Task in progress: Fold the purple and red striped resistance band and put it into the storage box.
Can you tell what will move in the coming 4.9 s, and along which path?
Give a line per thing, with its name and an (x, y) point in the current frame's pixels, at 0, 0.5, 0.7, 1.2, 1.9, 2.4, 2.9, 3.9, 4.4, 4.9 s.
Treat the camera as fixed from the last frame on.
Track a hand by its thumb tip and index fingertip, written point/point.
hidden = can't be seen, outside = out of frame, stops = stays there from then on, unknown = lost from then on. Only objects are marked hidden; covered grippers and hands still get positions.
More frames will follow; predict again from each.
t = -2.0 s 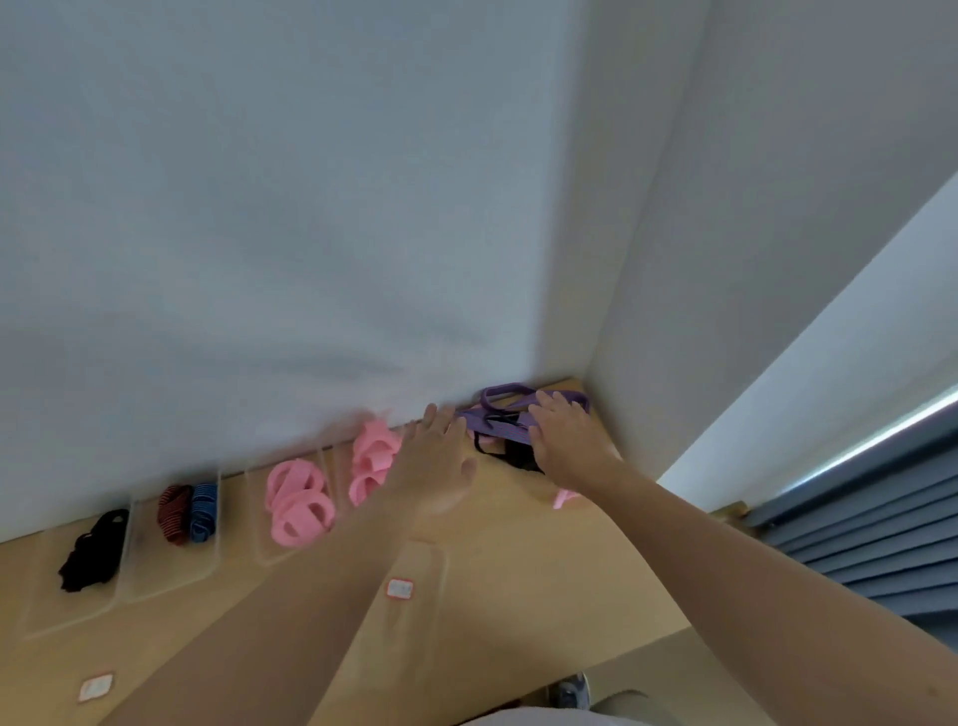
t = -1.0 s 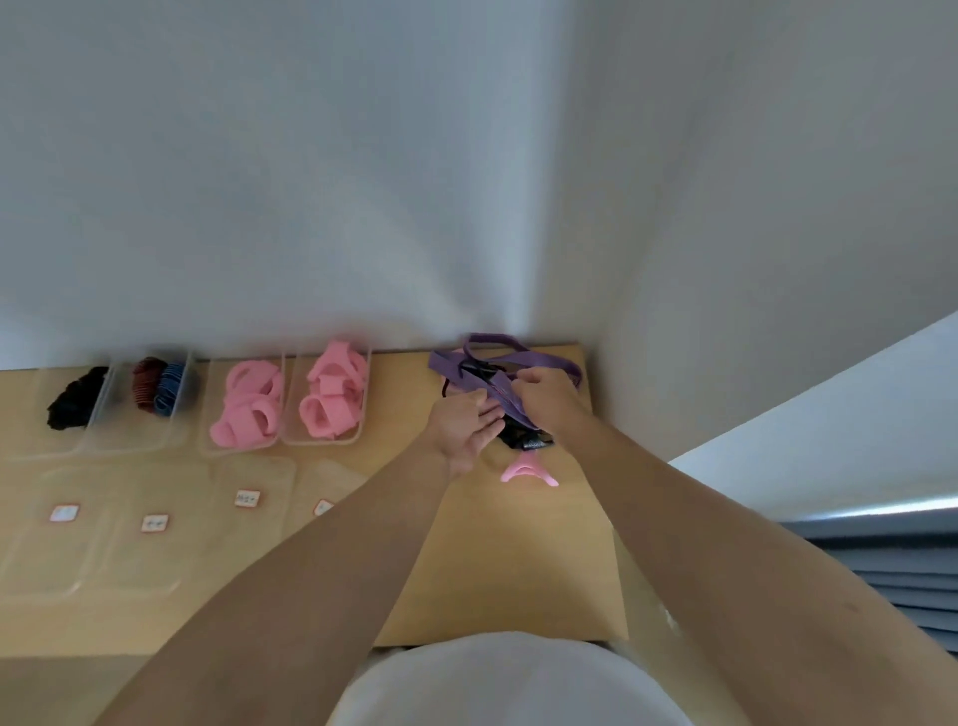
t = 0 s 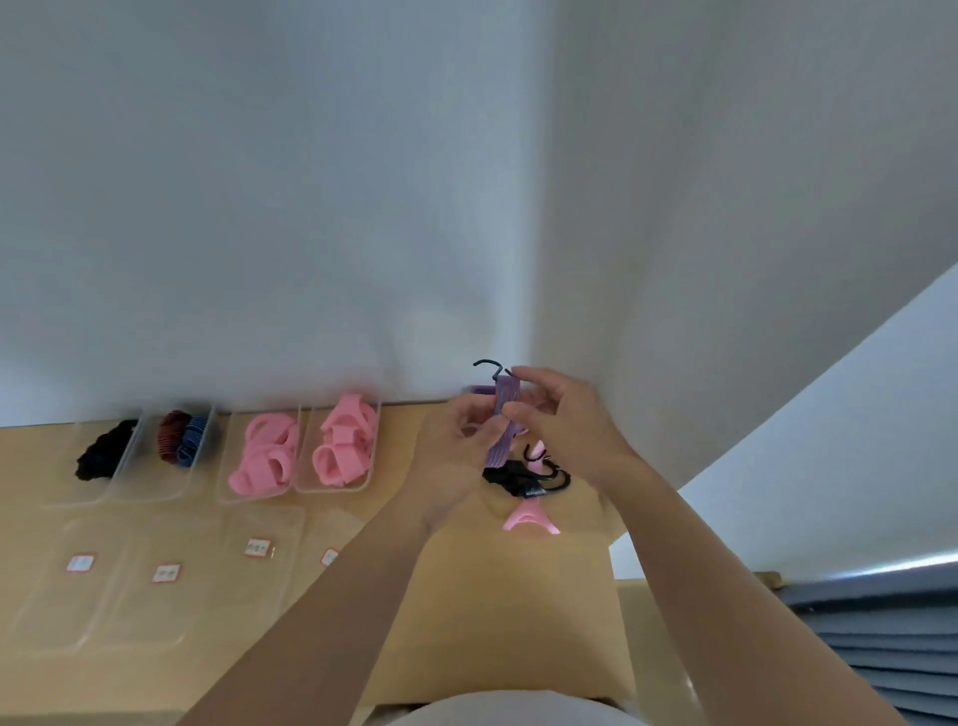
purple and red striped resistance band with black hooks: (504, 416) (505, 370) (510, 359) (516, 341) (462, 343) (425, 347) (447, 332) (479, 343) (439, 338) (431, 330)
left hand: (503, 416)/(520, 411) (496, 372)/(512, 361) (502, 364)/(496, 360) (508, 363)/(489, 332) (443, 337)/(434, 287) (397, 377)/(393, 344) (379, 362)/(368, 344) (430, 380)/(462, 355) (390, 330)/(405, 318) (405, 316)/(426, 247)
right hand: (507, 407)/(505, 372) (499, 372)/(511, 346) (520, 354)/(533, 333) (521, 332)/(531, 305) (504, 301)/(483, 352) (451, 317)/(427, 327) (407, 350)/(412, 310) (436, 352)/(416, 330) (450, 406)/(457, 404) (425, 355)/(408, 384)

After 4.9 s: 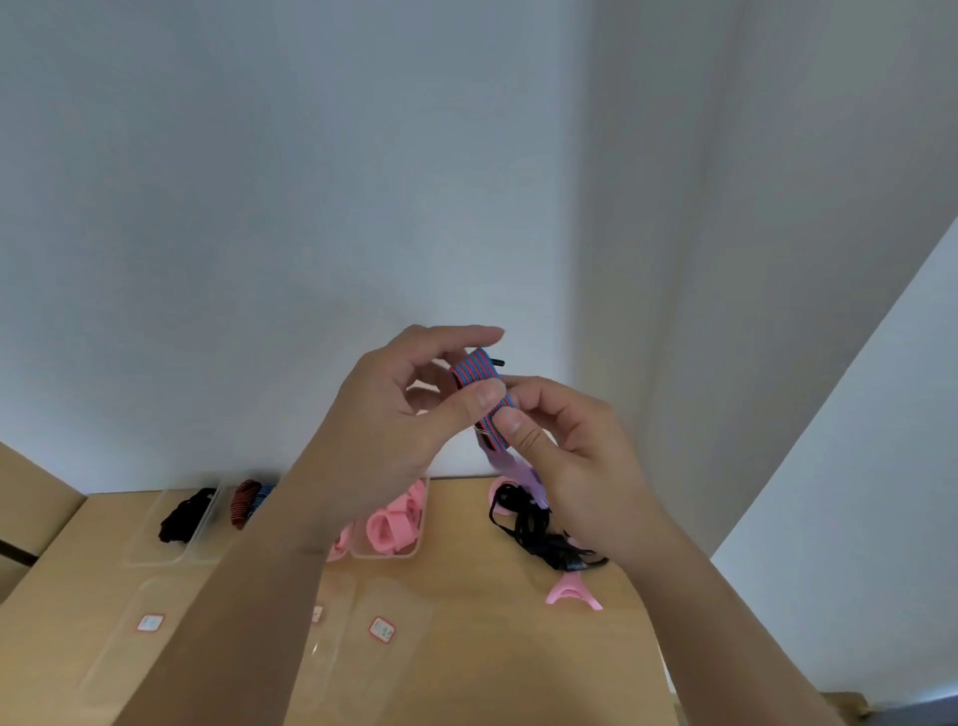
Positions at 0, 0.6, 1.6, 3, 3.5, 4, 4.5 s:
purple and red striped resistance band with black hooks: (488, 404) (494, 396) (503, 371) (510, 389) (509, 392) (539, 414) (537, 407)
left hand: (489, 385)/(503, 342) (488, 399)/(502, 329) (501, 375)/(518, 363) (499, 395)/(484, 334) (492, 402)/(487, 364) (545, 424)/(532, 382) (529, 390)/(510, 384)
right hand: (498, 413)/(487, 433) (522, 390)/(501, 410) (522, 386)/(508, 361) (518, 420)/(501, 383) (549, 396)/(525, 375) (554, 365)/(533, 353) (535, 370)/(524, 370)

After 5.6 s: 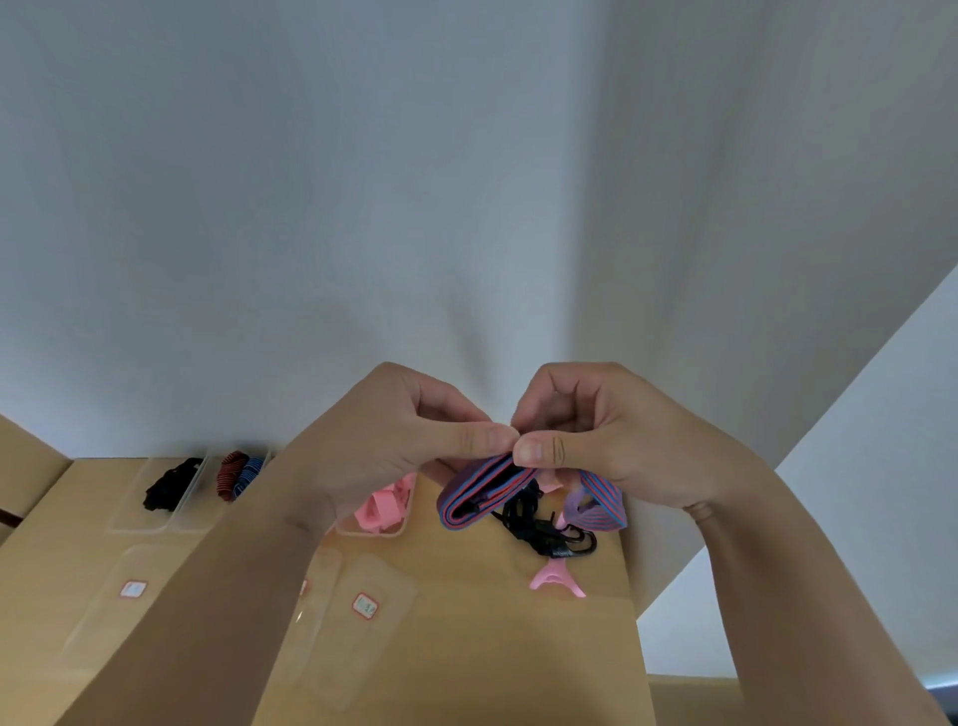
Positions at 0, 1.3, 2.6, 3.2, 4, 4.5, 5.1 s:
purple and red striped resistance band with black hooks: (491, 485) (525, 406) (514, 403) (525, 418) (503, 413) (497, 426) (499, 416)
left hand: (517, 436)/(501, 439) (504, 410)/(514, 392) (493, 397)/(510, 444) (510, 429)/(489, 420) (494, 422)/(481, 411) (487, 403)/(485, 446) (485, 424)/(468, 410)
right hand: (515, 453)/(523, 441) (490, 408)/(525, 422) (523, 383)/(508, 425) (530, 382)/(527, 422) (520, 371)/(499, 420) (503, 416)/(491, 434) (509, 378)/(489, 431)

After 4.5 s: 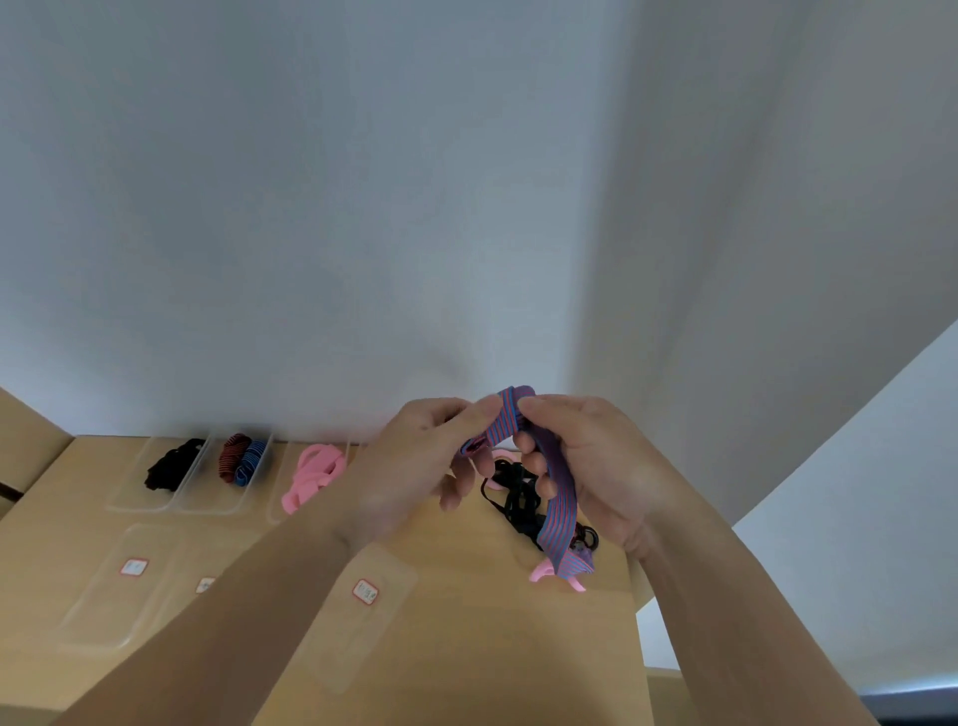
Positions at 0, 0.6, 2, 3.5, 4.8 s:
purple and red striped resistance band with black hooks: (512, 416) (514, 406) (521, 404) (531, 398) (551, 395)
left hand: (503, 392)/(499, 436) (500, 414)/(482, 399) (495, 397)/(489, 431) (502, 416)/(505, 397) (520, 411)/(525, 389)
right hand: (517, 406)/(506, 424) (524, 368)/(503, 421) (527, 377)/(490, 416) (526, 362)/(491, 429) (550, 376)/(495, 405)

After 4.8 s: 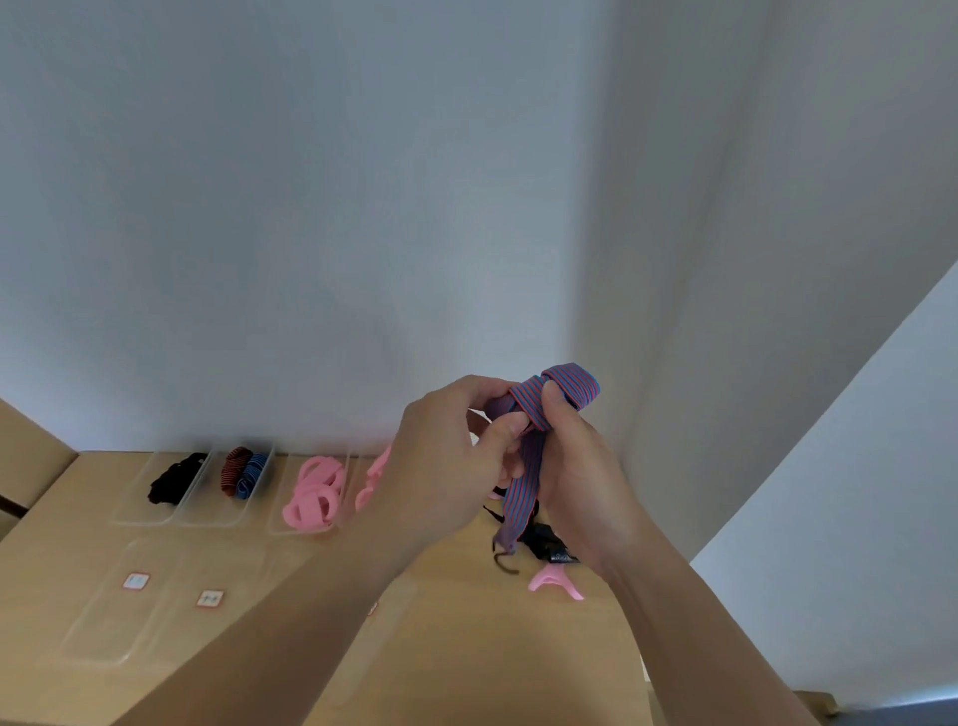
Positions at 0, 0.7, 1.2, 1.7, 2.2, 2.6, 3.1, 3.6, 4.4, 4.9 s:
purple and red striped resistance band with black hooks: (539, 400) (523, 406) (509, 385) (488, 346) (500, 418) (490, 473) (476, 508) (454, 454) (413, 372) (361, 380)
left hand: (510, 416)/(515, 395) (514, 380)/(501, 383) (521, 394)/(509, 359) (481, 332)/(470, 339) (493, 390)/(517, 397) (487, 450)/(509, 443) (474, 490)/(475, 487) (463, 452)/(465, 447) (405, 360)/(401, 358) (348, 378)/(360, 357)
right hand: (537, 380)/(485, 410) (494, 411)/(495, 455) (520, 414)/(557, 442) (508, 419)/(514, 371) (500, 457)/(508, 463) (500, 449)/(488, 431) (480, 433)/(529, 390) (470, 464)/(469, 461) (399, 409)/(413, 436) (375, 371)/(369, 407)

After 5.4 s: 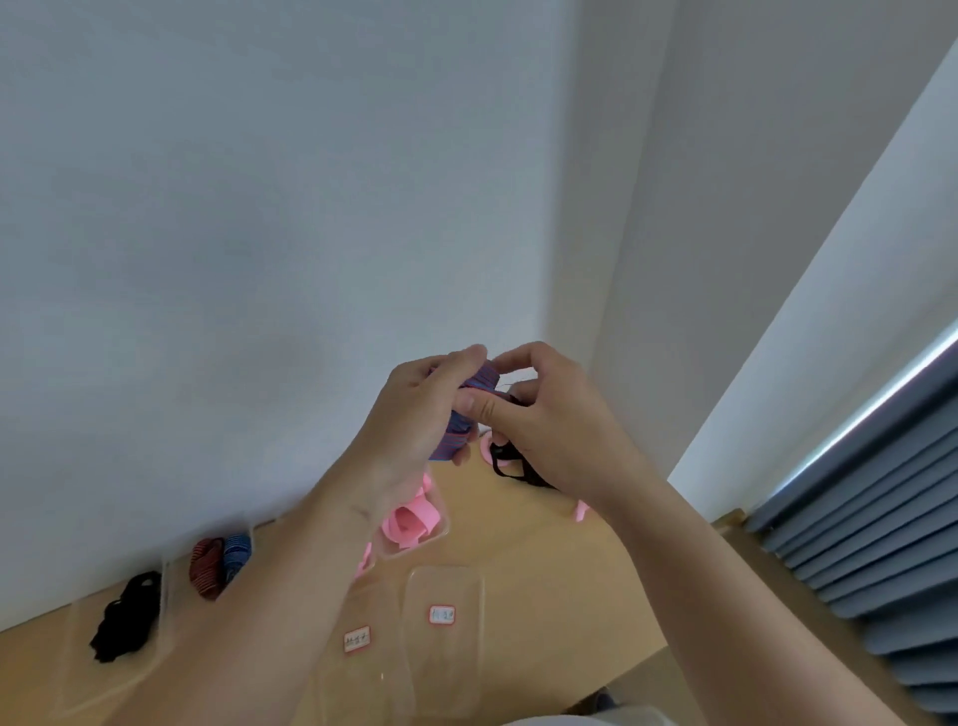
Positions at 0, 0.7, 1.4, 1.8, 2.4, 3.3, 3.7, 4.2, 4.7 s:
purple and red striped resistance band with black hooks: (465, 409) (458, 411) (499, 438) (472, 418) (439, 385) (437, 391) (430, 369) (439, 398) (421, 367)
left hand: (486, 348)/(497, 392) (485, 342)/(491, 377) (490, 393)/(520, 417) (452, 407)/(485, 398) (414, 356)/(435, 366) (422, 359)/(435, 370) (418, 335)/(463, 345) (418, 369)/(455, 362) (446, 380)/(442, 361)
right hand: (454, 393)/(485, 377) (500, 389)/(510, 417) (537, 368)/(562, 407) (545, 361)/(581, 385) (505, 403)/(496, 425) (472, 432)/(477, 426) (489, 383)/(459, 389) (471, 371)/(472, 385) (459, 372)/(467, 395)

